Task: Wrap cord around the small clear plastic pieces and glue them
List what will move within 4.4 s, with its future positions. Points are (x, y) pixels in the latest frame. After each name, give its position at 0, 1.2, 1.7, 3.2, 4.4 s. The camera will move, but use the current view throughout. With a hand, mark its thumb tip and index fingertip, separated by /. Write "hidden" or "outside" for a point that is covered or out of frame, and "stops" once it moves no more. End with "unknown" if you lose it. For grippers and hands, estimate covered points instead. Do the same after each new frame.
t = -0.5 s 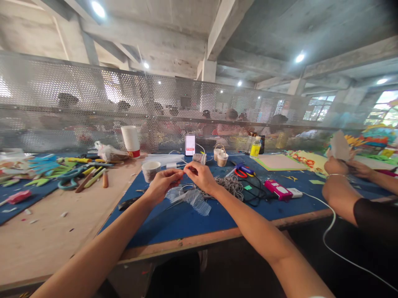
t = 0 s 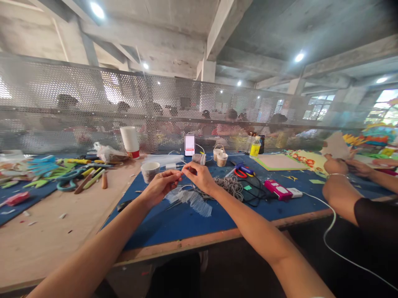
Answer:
small clear plastic piece with cord: (182, 171) (174, 169) (175, 169) (177, 171) (178, 171)
blue glue gun: (245, 169) (245, 169) (240, 168) (228, 165) (227, 168)
left hand: (181, 175)/(181, 175) (174, 171)/(174, 170) (174, 171)/(174, 170) (178, 173)/(177, 172) (177, 174)/(177, 173)
right hand: (184, 171)/(183, 172) (187, 174)/(186, 171) (243, 165)/(244, 164) (230, 169)/(231, 167) (242, 172)/(245, 168)

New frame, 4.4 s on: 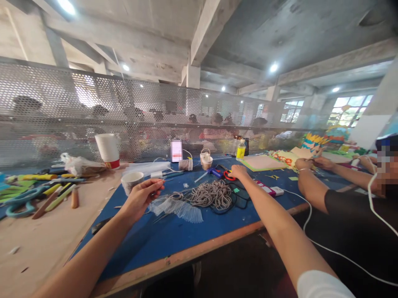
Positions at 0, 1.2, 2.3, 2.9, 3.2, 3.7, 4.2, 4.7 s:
red and yellow scissors: (229, 175) (185, 179) (175, 203) stops
small clear plastic piece with cord: (164, 180) (159, 178) (157, 176) stops
left hand: (164, 183)/(164, 182) (159, 180)/(160, 178) (156, 178)/(157, 177) (160, 179)/(160, 178) stops
right hand: (230, 175)/(233, 171) (198, 178)/(196, 178) (175, 202)/(180, 210) (176, 205)/(174, 213) (175, 204)/(181, 210) (174, 207)/(184, 210) (174, 207)/(184, 211) (175, 206)/(178, 212)

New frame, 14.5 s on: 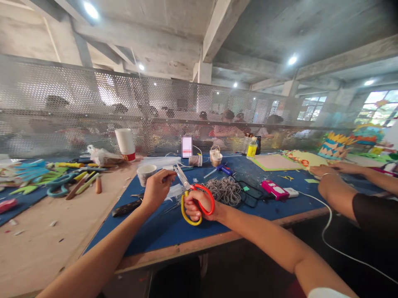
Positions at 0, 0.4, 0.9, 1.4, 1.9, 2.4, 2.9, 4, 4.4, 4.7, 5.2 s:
red and yellow scissors: (193, 196) (192, 196) (192, 197) (193, 197) (191, 197) (214, 180) (232, 175) (243, 176) stops
left hand: (173, 176)/(178, 174) (173, 177)/(177, 175) (173, 177)/(178, 175) (172, 176)/(177, 174) (167, 172)/(169, 171) (172, 173)/(173, 171) (173, 173)/(175, 172) (174, 175)/(176, 173) (174, 174)/(176, 173) (174, 176)/(176, 175) (175, 177)/(176, 177)
right hand: (186, 201)/(194, 204) (186, 200)/(190, 204) (186, 200)/(193, 204) (186, 201)/(194, 204) (188, 199)/(187, 205) (202, 177)/(209, 181) (230, 171)/(236, 170) (241, 173)/(245, 172) (214, 162)/(213, 162) (172, 172)/(170, 170) (176, 171)/(173, 171)

